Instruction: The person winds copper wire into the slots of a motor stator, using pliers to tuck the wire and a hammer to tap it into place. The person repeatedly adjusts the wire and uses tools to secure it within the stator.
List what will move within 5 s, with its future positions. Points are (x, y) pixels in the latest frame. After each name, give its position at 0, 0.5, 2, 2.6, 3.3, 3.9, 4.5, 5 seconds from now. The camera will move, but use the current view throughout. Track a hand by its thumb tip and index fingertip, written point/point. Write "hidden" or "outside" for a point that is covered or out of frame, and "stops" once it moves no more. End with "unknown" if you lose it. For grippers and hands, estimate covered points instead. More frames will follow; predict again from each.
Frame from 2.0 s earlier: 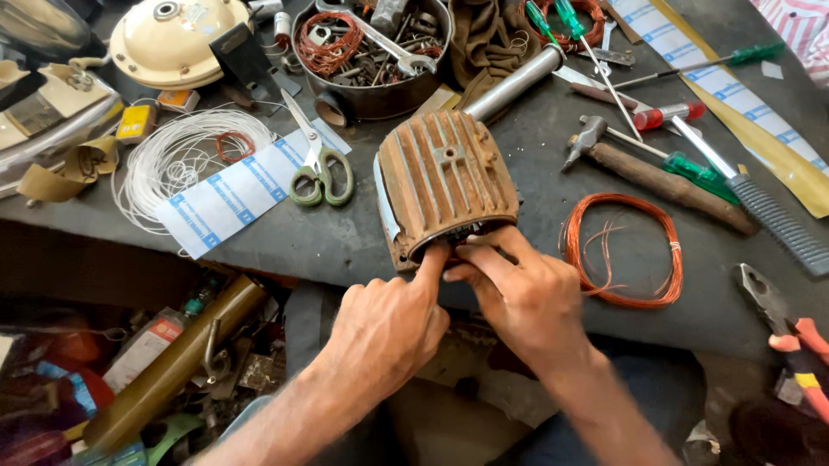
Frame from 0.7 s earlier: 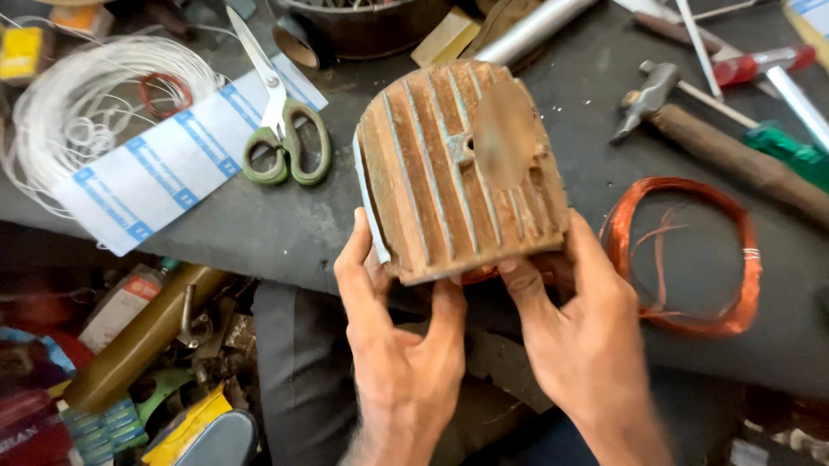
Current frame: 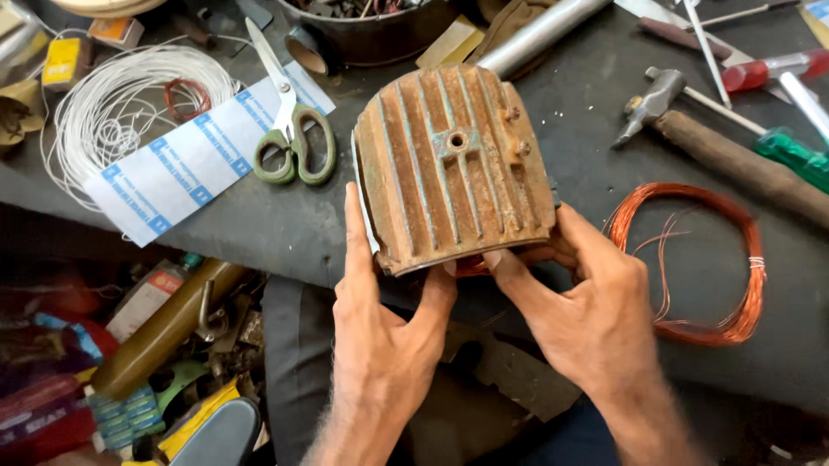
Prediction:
rusty finned motor stator: (453, 170) (453, 173) (455, 184) (455, 184) (457, 200) (447, 226) stops
thin copper lead wire: hidden hidden (548, 326) (531, 303) (539, 279) (506, 295) (527, 286) (550, 294)
left hand: (441, 267)/(349, 184) (426, 277)/(346, 186) (459, 337)/(482, 336) (467, 321)/(486, 292) (438, 322)/(463, 289) (465, 305)/(487, 281) (462, 299)/(490, 282) (463, 293)/(487, 279)
right hand: (491, 255)/(516, 221) (500, 254)/(534, 212) (573, 365)/(589, 295) (603, 290)/(601, 263) (586, 286)/(604, 256) (505, 325)/(541, 301) (536, 313)/(553, 292) (580, 330)/(578, 300)

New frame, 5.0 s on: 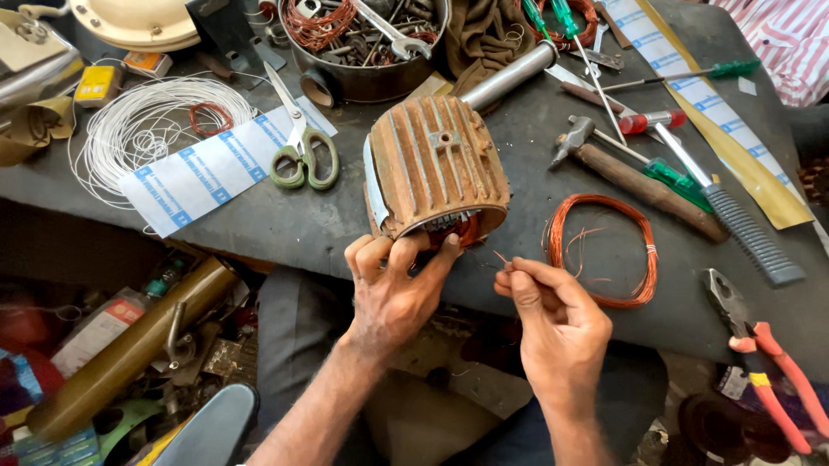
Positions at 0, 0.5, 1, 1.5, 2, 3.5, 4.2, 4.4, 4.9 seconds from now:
red-handled pliers: (747, 339) (747, 339) (747, 339) (747, 339) (747, 339) (526, 345) (524, 321) (525, 322) (530, 326)
thin copper lead wire: (500, 259) (519, 264) (521, 268) (512, 283) (509, 286) (529, 257) (514, 265) stops
left hand: (439, 257)/(457, 239) (517, 289)/(503, 270) (514, 288)/(509, 275) (491, 307)/(495, 282) (489, 305)/(491, 283) (509, 272)/(508, 258) (498, 281)/(500, 266) stops
right hand: (520, 277)/(519, 261) (536, 280)/(539, 266) (544, 278)/(547, 259) (536, 296)/(515, 300) (532, 308)/(522, 294) (527, 381)/(503, 365) (508, 342)/(494, 337) (508, 342)/(498, 338) (504, 332)/(495, 349)

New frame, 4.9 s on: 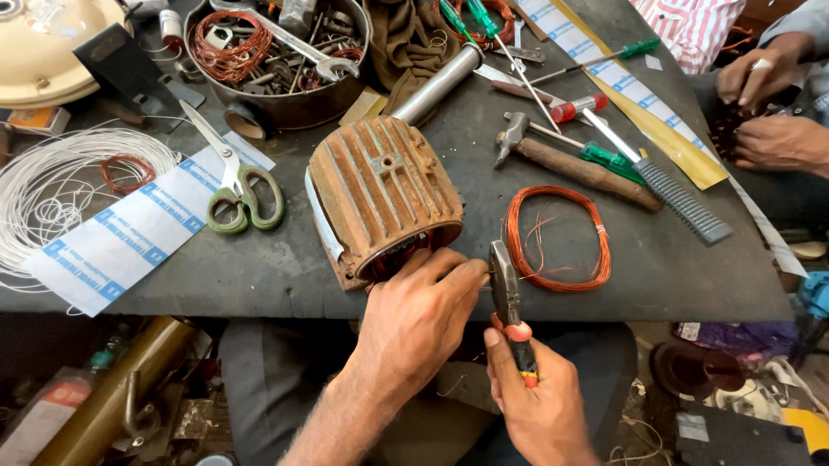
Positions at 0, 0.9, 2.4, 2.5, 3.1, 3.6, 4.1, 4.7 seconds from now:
red-handled pliers: (510, 326) (513, 342) hidden (604, 309) (730, 279) (716, 281) stops
thin copper lead wire: (490, 269) (488, 268) hidden hidden (471, 301) (442, 317) (438, 299) (440, 331)
left hand: (475, 286)/(474, 274) (475, 283)/(477, 266) (430, 272)/(433, 263) (443, 283)/(446, 265) (449, 320)/(443, 307) (444, 337)/(437, 329) (440, 336)/(434, 338) (433, 365)/(429, 354)
right hand: (486, 335)/(479, 352) (501, 358)/(498, 365) unknown

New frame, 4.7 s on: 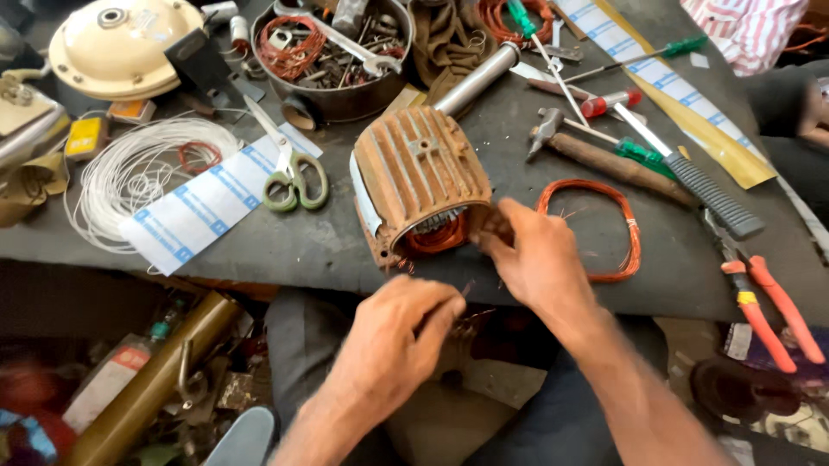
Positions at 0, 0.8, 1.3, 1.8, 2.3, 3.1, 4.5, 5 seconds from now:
thin copper lead wire: (466, 287) (482, 243) (434, 257) (465, 242) (472, 243) (454, 250) (465, 250) (465, 253)
left hand: (460, 314)/(457, 305) (481, 329)/(482, 313) (458, 338)/(472, 307) (425, 259)/(432, 238) (426, 261)/(443, 240) (432, 268)/(446, 246) (444, 267)/(462, 246) (442, 271)/(459, 250)
right hand: (477, 234)/(490, 221) (499, 255)/(497, 234) (442, 270)/(436, 265) (486, 254)/(489, 236) (483, 263)/(515, 212) (455, 269)/(453, 256) (474, 263)/(460, 262) (478, 266)/(469, 265)

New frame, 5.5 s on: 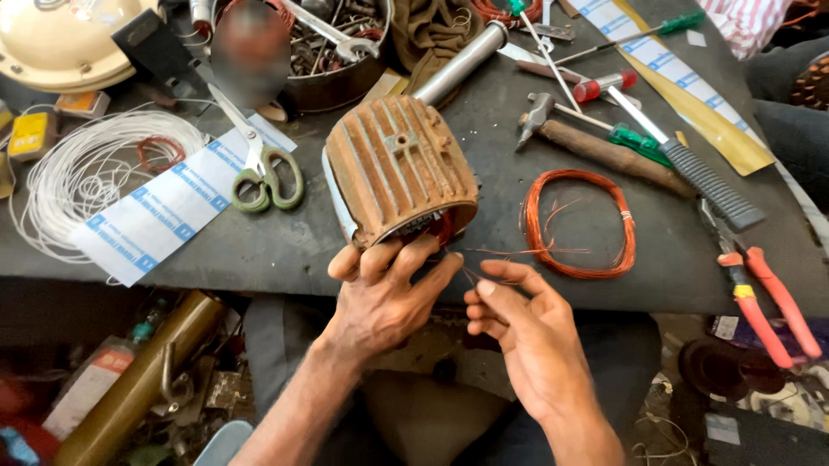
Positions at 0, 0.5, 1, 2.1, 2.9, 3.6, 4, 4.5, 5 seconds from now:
green-handled scissors: (256, 154) (256, 154) (256, 154) (475, 364) (455, 330) (459, 317) (460, 324) (468, 361) (748, 326)
thin copper lead wire: (469, 272) (484, 270) (504, 272) (482, 269) (482, 270) (481, 269) (478, 267) (472, 267) (465, 268)
left hand: (436, 277)/(455, 262) (436, 277)/(458, 258) (459, 285)/(478, 262) (448, 267)/(467, 255) (450, 277)/(464, 259) (451, 274)/(461, 257) (449, 277)/(463, 257) (443, 276)/(460, 261) (408, 315)/(429, 301)
right hand: (491, 288)/(487, 272) (725, 280)/(739, 266) (579, 282)/(602, 257) (408, 414)/(437, 379) (414, 348)/(436, 357) (417, 341)/(434, 349) (423, 341)/(436, 353) (421, 376)/(441, 376) (672, 368)/(691, 363)

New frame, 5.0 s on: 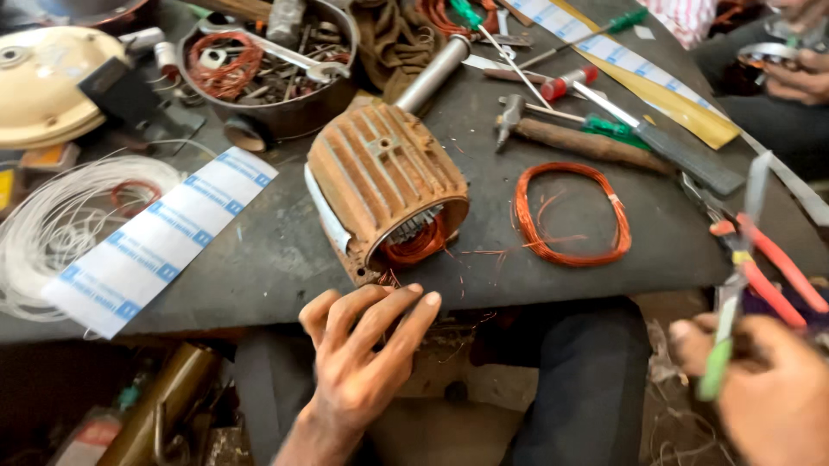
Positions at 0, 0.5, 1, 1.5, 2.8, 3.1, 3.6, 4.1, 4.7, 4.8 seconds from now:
green-handled scissors: (736, 287) (704, 188) (696, 192) (683, 199) stops
folded brown sandpaper strip: (516, 76) (516, 76) (516, 76) (516, 76) (527, 81) (481, 320) (448, 296) (460, 293) (460, 298) (427, 299)
thin copper lead wire: (448, 254) (448, 254) hidden hidden (442, 281) (440, 300) (433, 290) (426, 304) (432, 301) (426, 291)
left hand: (409, 320)/(429, 299) (441, 428)/(452, 396) unknown
right hand: (675, 341)/(692, 334) (708, 217)/(715, 203) (599, 242)/(600, 236) (648, 267)/(660, 248) (540, 89)/(554, 61) (491, 306)/(491, 287) (448, 308)/(456, 296) (463, 306)/(477, 283) (462, 320)/(476, 297) (436, 304)/(449, 292)

